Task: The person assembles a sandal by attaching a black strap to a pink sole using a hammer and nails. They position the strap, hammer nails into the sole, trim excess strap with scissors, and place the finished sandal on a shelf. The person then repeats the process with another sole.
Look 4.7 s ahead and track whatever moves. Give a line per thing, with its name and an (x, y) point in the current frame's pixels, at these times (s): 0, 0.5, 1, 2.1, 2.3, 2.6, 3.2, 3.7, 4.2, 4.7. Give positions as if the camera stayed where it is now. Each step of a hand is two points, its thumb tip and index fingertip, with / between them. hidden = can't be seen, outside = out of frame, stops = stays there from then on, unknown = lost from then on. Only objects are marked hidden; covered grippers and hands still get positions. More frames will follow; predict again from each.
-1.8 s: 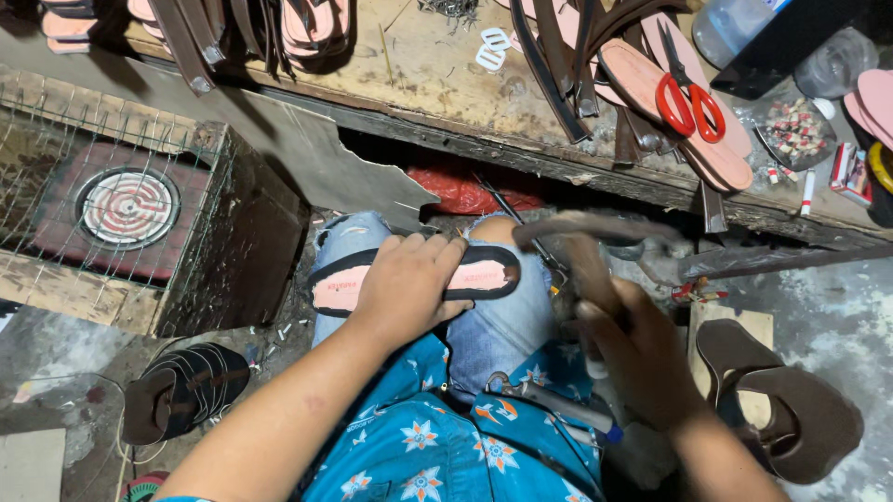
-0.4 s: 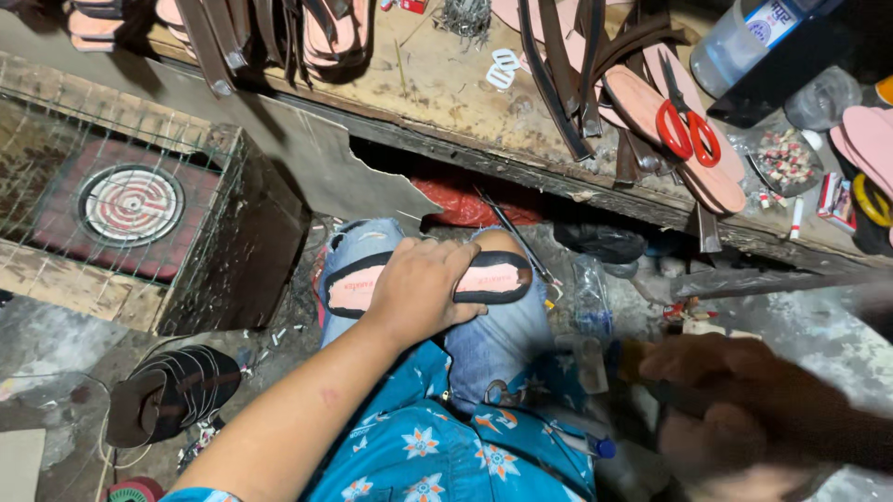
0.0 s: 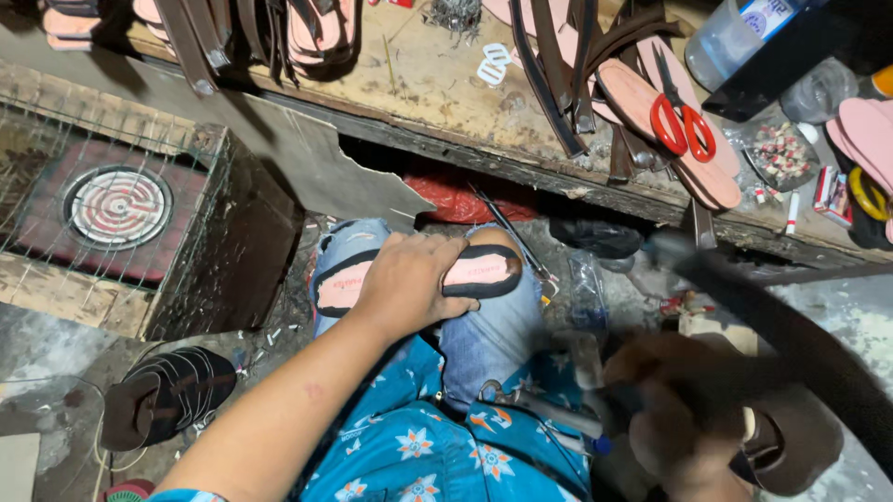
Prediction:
black shoe with pink sole on a wooden last: (419, 279) (419, 279) (421, 278) (416, 297) (408, 302) (395, 309) (362, 340) (343, 341) (336, 282) (376, 292)
wooden-handled cobbler's hammer: (733, 356) (577, 320) (564, 302) (603, 340) (555, 326) (561, 318) (493, 299) (469, 280) (427, 281) (471, 302)
left hand: (473, 313)/(464, 248) (471, 313)/(463, 246) (478, 311)/(472, 250) (446, 337)/(415, 254) (435, 344)/(400, 260) (422, 348)/(380, 267) (318, 256)/(371, 247) (307, 236)/(345, 254) (204, 246)/(250, 247) (286, 253)/(313, 255)
right hand: (574, 351)/(590, 358) (559, 351)/(576, 342) (560, 350)/(577, 341) (573, 353)/(577, 309) (548, 369)/(554, 327) (561, 365)/(564, 324) (495, 341)/(485, 280) (461, 327)/(457, 261) (426, 327)/(424, 285) (423, 333)/(419, 288)

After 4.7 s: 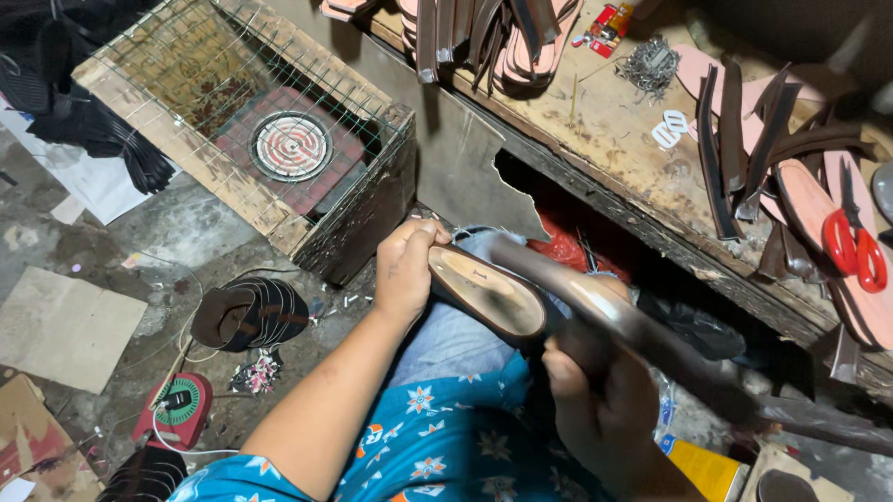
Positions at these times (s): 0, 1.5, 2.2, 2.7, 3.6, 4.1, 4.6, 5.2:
black shoe with pink sole on a wooden last: (486, 294) (563, 319) (560, 300) (550, 291) (559, 313) (560, 312) (557, 302) (561, 303)
wooden-handled cobbler's hammer: (603, 335) (641, 328) (635, 377) (612, 365) (685, 392) (681, 378) (668, 384) (680, 375)
left hand: (426, 231)/(444, 241) (549, 339)/(539, 298) (554, 297)/(529, 270) (556, 285)/(533, 262) (545, 336)/(525, 299) (545, 331)/(524, 297) (556, 303)/(527, 272) (559, 305)/(523, 276)
right hand: (546, 345)/(553, 304) (639, 355)/(648, 312) (626, 392)/(631, 360) (610, 396)/(619, 382) (672, 404)/(674, 389) (669, 398)/(674, 388) (656, 395)/(665, 381) (672, 391)/(690, 373)

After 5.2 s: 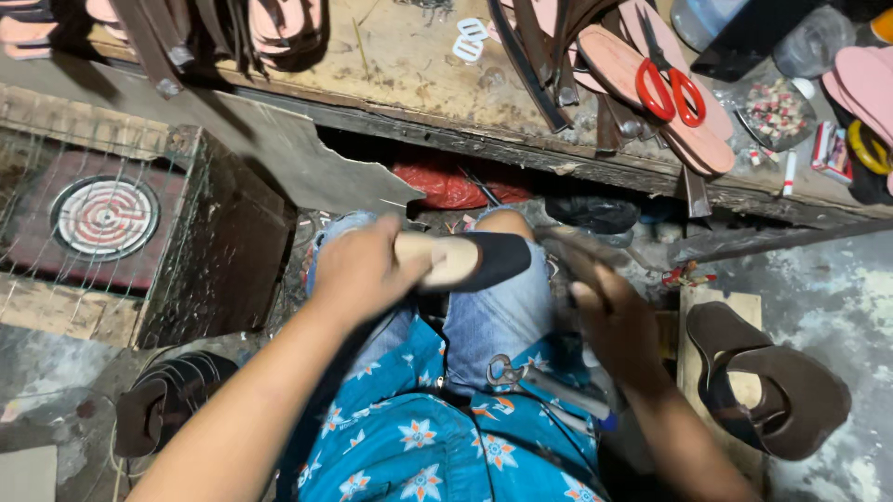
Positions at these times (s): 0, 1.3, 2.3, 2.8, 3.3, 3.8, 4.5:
black shoe with pink sole on a wooden last: (440, 261) (428, 279) (426, 283) (425, 276) (428, 261) (426, 242) (451, 273)
wooden-handled cobbler's hammer: (579, 272) (557, 266) (513, 284) (613, 281) (584, 293) (583, 269) (508, 168)
left hand: (435, 265)/(395, 250) (398, 306)/(428, 252) (401, 308)/(418, 258) (399, 319)/(414, 255) (403, 313)/(408, 237) (401, 210)/(382, 222) (434, 315)/(452, 241)
right hand: (577, 290)/(587, 265) (564, 305)/(568, 260) (524, 311)/(513, 272) (613, 292)/(608, 258) (585, 300)/(574, 272) (562, 297)/(598, 247) (515, 210)/(517, 161)

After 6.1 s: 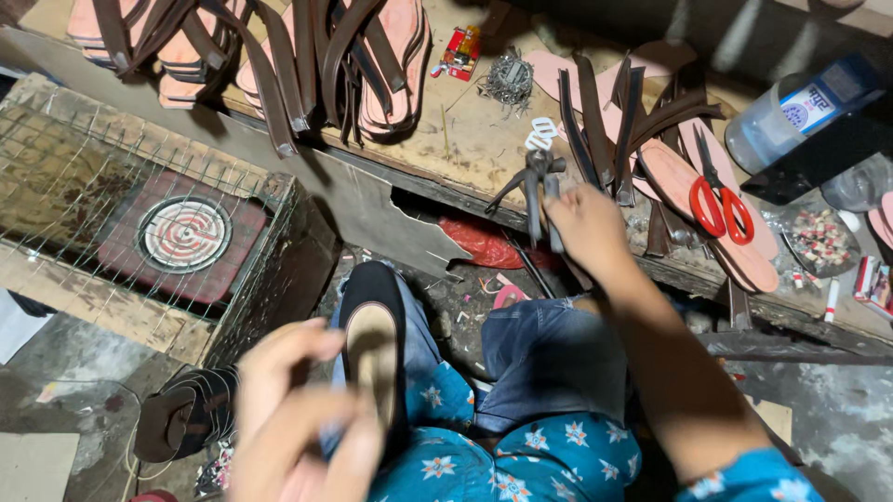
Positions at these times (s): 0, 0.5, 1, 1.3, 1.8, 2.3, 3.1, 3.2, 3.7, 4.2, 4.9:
black shoe with pink sole on a wooden last: (373, 356) (373, 356) (373, 356) (373, 356) (373, 356) (373, 356) (373, 356) (373, 356) (437, 341) (487, 386) (476, 340)
black strap with brown edging: (628, 132) (628, 132) (659, 137) (581, 181) (541, 281) (381, 305) (378, 330) (383, 332) (431, 369) (471, 407) (466, 316)
right hand: (550, 204)/(567, 213) (588, 179)/(606, 166) (648, 169)/(647, 161) (574, 243)/(572, 230) (569, 263)/(551, 247) (464, 321)/(458, 302) (448, 332)/(441, 333) (436, 348)/(431, 354) (480, 360)/(460, 360) (506, 360)/(484, 344) (495, 387)/(480, 376)

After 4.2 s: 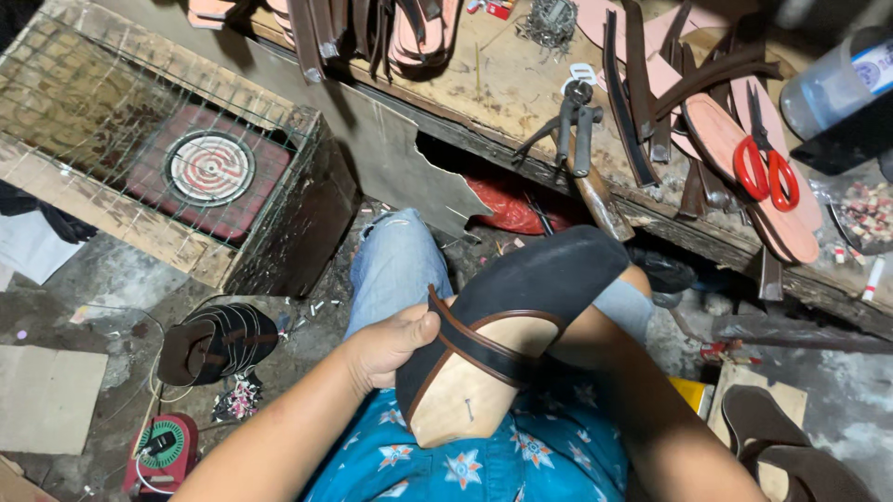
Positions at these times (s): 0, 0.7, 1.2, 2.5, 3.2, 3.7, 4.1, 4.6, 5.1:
black shoe with pink sole on a wooden last: (500, 332) (492, 287) stops
black strap with brown edging: (481, 351) (483, 263) (477, 263) (486, 298) (481, 297) (484, 295) (481, 283) stops
left hand: (429, 316)/(487, 316) (482, 326)/(485, 249) (484, 329)/(470, 244) (484, 321)/(486, 283) (475, 313)/(472, 302) (477, 307)/(475, 296) (475, 307)/(470, 294) (476, 306)/(476, 271) (473, 291)/(473, 279)
right hand: (520, 312)/(499, 295) (506, 339)/(491, 329) (492, 268)/(483, 254) (513, 296)/(485, 277) (513, 295)/(487, 274) (511, 295)/(485, 274) (494, 307)/(486, 277) (488, 307)/(484, 277) (488, 299)/(487, 278)

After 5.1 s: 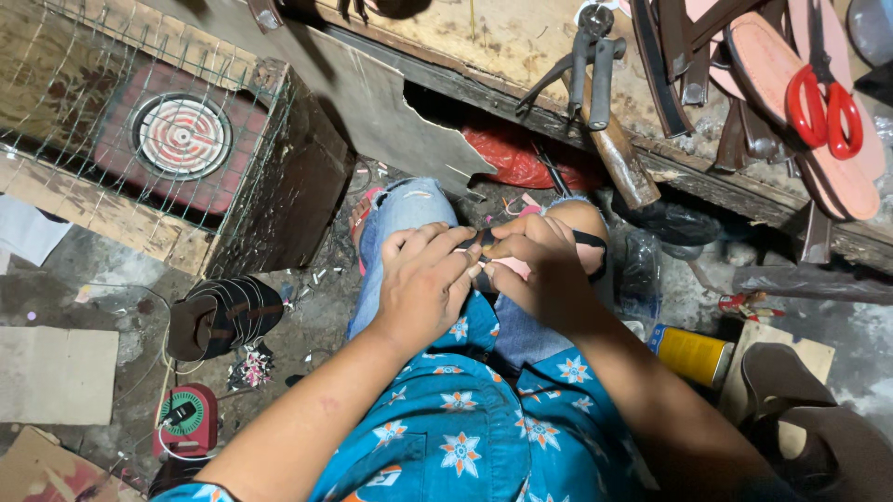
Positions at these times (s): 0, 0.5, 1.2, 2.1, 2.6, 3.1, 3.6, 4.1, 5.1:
black shoe with pink sole on a wooden last: (494, 259) (500, 264) (494, 263) (491, 254) (489, 255) (497, 229) (484, 256) (485, 266) (475, 299)
wooden-handled cobbler's hammer: (610, 145) (607, 138) (697, 84) (563, 287) (546, 267) (548, 257) (610, 245) (563, 238) (551, 57)
black strap with brown edging: (481, 258) (485, 261) (487, 261) (484, 259) (488, 264) (501, 232) (488, 252) (487, 262) (503, 276)
left hand: (475, 268)/(475, 254) (474, 272)/(468, 263) (468, 296)/(471, 244) (480, 287)/(471, 226) (476, 281)/(460, 218) (465, 203)/(441, 194) (455, 289)/(451, 228) (457, 313)/(456, 262) (462, 297)/(469, 273)
right hand: (492, 273)/(490, 250) (597, 167)/(628, 104) (730, 142)/(722, 83) (568, 337)/(588, 289) (552, 319)/(572, 262) (557, 304)/(568, 267) (607, 306)/(634, 247) (586, 299)/(595, 240) (565, 105)/(579, 62)

